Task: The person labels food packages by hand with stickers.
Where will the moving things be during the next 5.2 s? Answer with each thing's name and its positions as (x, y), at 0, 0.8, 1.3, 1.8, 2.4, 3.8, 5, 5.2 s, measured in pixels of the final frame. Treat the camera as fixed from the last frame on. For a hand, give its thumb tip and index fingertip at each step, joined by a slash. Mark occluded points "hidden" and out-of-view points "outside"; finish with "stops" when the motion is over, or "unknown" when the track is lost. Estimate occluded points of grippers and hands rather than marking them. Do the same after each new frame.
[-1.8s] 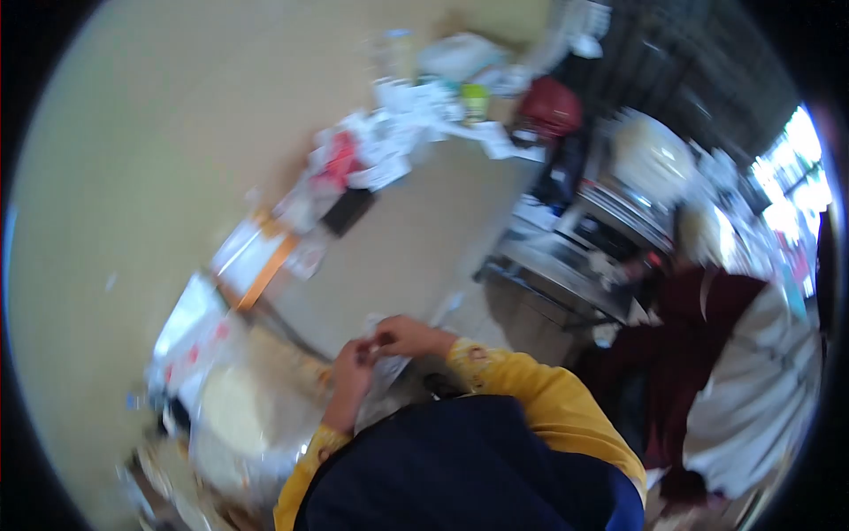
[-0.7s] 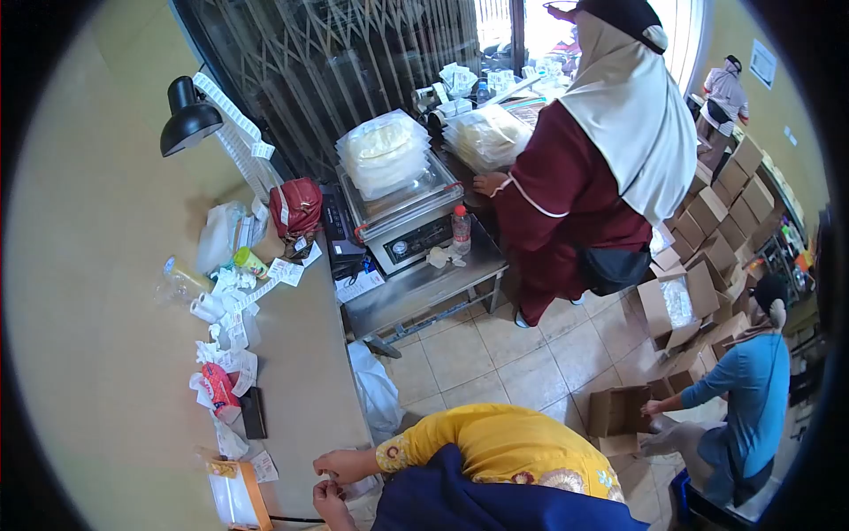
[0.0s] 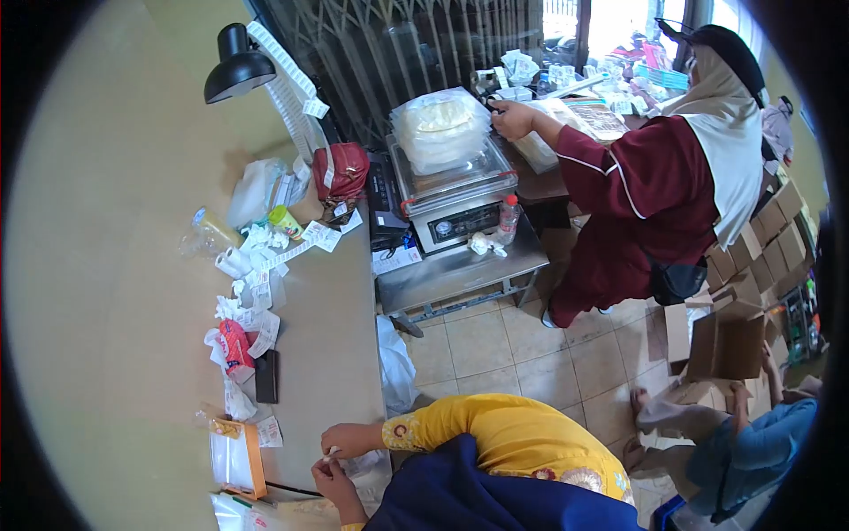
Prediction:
left hand: (332, 461)/(328, 460) (329, 460)/(323, 458) (325, 461)/(311, 458) (326, 464)/(312, 460) (329, 464)/(322, 462) (333, 463)/(337, 461) (326, 464)/(316, 464) (327, 463)/(317, 462)

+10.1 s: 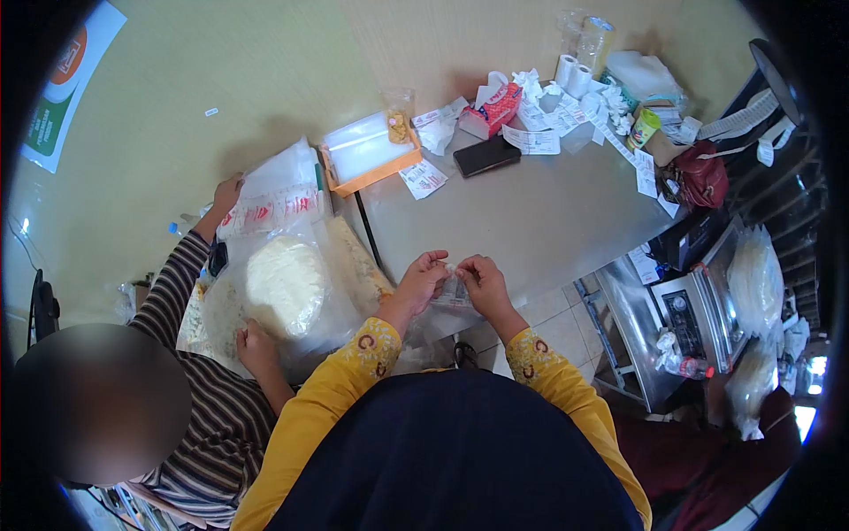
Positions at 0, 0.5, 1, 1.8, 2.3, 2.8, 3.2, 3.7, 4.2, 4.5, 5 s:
clear plastic bag of labels: (451, 299) (450, 297) (456, 307) (452, 305) (453, 310) (462, 301) (460, 296) (448, 316) (450, 305) (449, 305) (442, 293)
left hand: (447, 270)/(447, 256) (445, 269)/(449, 259) (453, 273)/(449, 262) (448, 272)/(442, 260) (448, 279)/(438, 261) (446, 271)/(438, 255) (456, 278)/(449, 268) (448, 285)/(435, 279) (439, 282)/(436, 269) (440, 278)/(433, 272) (429, 271)/(419, 265)
right hand: (461, 274)/(464, 269) (460, 279)/(460, 268) (462, 281)/(461, 272) (456, 279)/(458, 275) (457, 280)/(459, 276) (473, 265)/(474, 265) (469, 258)/(466, 254) (453, 289)/(457, 271) (452, 277)/(450, 268) (458, 270)/(452, 256) (455, 261)/(447, 244)

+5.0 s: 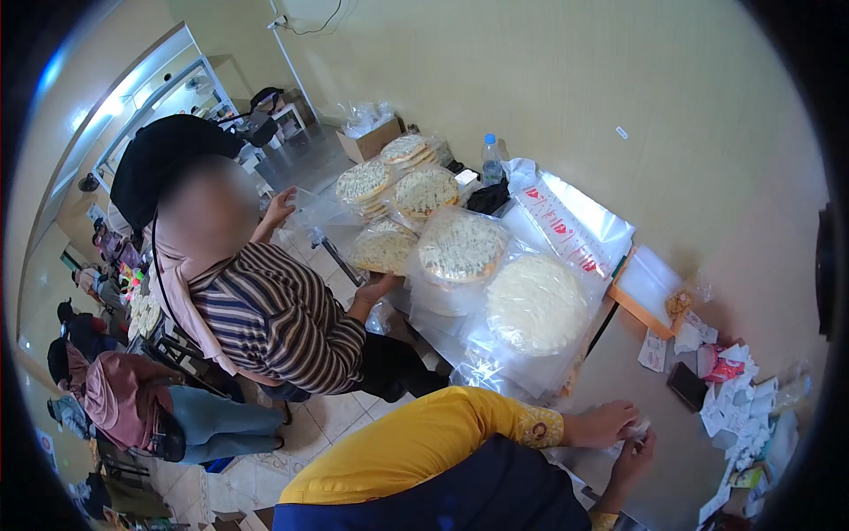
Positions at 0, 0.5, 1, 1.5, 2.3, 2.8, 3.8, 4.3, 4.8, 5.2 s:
left hand: (626, 432)/(628, 424) (633, 428)/(634, 421) (635, 426)/(626, 417) (612, 436)/(610, 429) (618, 440)/(612, 435) (615, 438)/(611, 427) (602, 428)/(606, 416) (609, 420)/(611, 416) (610, 432)/(633, 412) (594, 446)/(606, 422)
right hand: (635, 441)/(644, 427) (640, 440)/(646, 433) (650, 444)/(651, 442) (634, 442)/(641, 435) (628, 454)/(632, 450) (618, 468)/(643, 444) (603, 456)/(627, 430) (604, 453)/(617, 431) (614, 455)/(644, 446) (600, 457)/(620, 438)

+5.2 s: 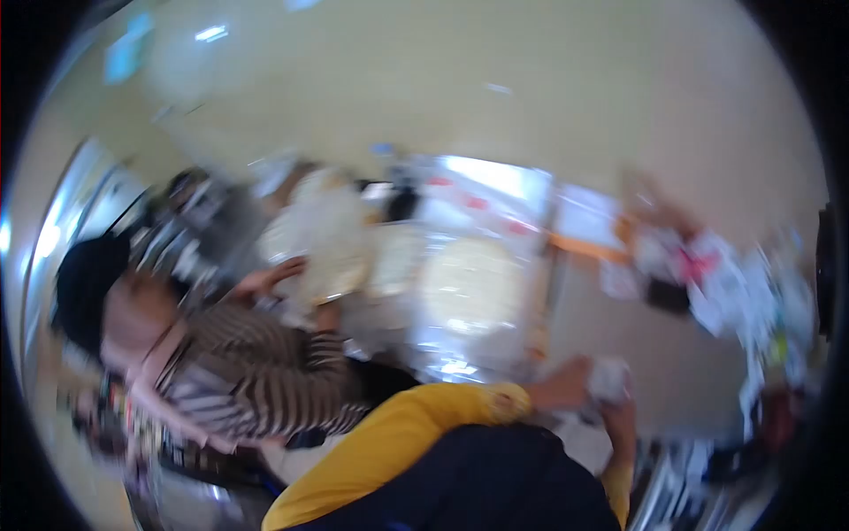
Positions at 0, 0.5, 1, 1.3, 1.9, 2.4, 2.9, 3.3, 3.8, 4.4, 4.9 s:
clear plastic bag of labels: (608, 382) (607, 386) (612, 385) (611, 380) (606, 392) (600, 394) (603, 380) (624, 381) (644, 374) (613, 375) (602, 372)
left hand: (590, 396)/(593, 366) (592, 417)/(593, 396) (581, 390)/(576, 393) (576, 393)/(569, 394) (552, 405)/(548, 401) (567, 421)/(578, 394) (580, 402)/(581, 391) (606, 378)/(594, 370) (644, 375)/(642, 364) (607, 379)/(611, 363) (588, 373)/(597, 360)
right hand: (601, 403)/(616, 377) (618, 376)/(626, 363) (617, 382)/(620, 375) (603, 378)/(619, 349) (588, 395)/(624, 386) (587, 397)/(603, 394) (585, 384)/(612, 372) (624, 388)/(638, 367) (646, 385)/(657, 360) (614, 378)/(630, 360) (604, 382)/(621, 353)

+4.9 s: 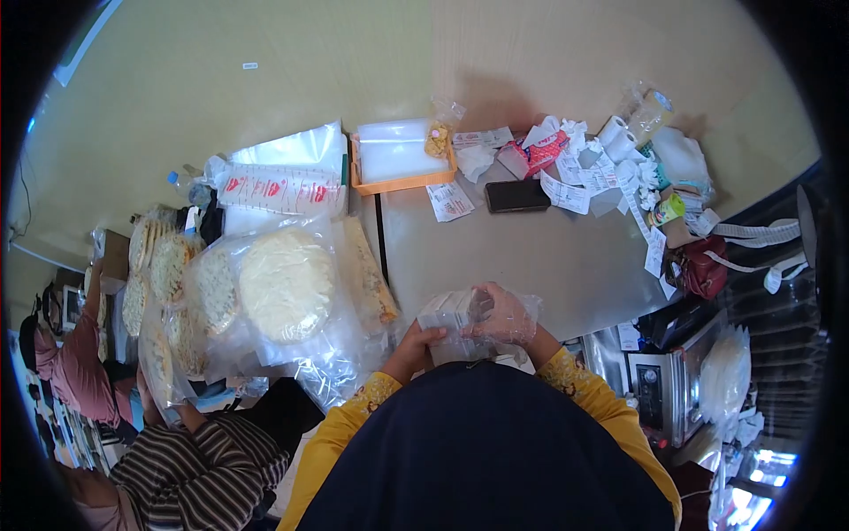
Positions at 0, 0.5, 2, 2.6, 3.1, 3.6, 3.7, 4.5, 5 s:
small stack of white printed labels: hidden hidden (470, 295) (551, 270) (603, 250) stops
left hand: (445, 330)/(453, 308) (449, 344)/(431, 294) (466, 348)/(461, 308) (462, 349)/(446, 306) (463, 352)/(442, 306) (454, 346)/(453, 315) (449, 343)/(451, 319) (440, 317)/(434, 315) (443, 316)/(435, 302)
right hand: (465, 334)/(477, 290) (460, 343)/(463, 299) (485, 306)/(482, 290) (572, 264)/(570, 255) (587, 248)/(586, 234) (463, 342)/(460, 334) (463, 343)/(460, 335) (499, 316)/(500, 312) (465, 341)/(458, 304)

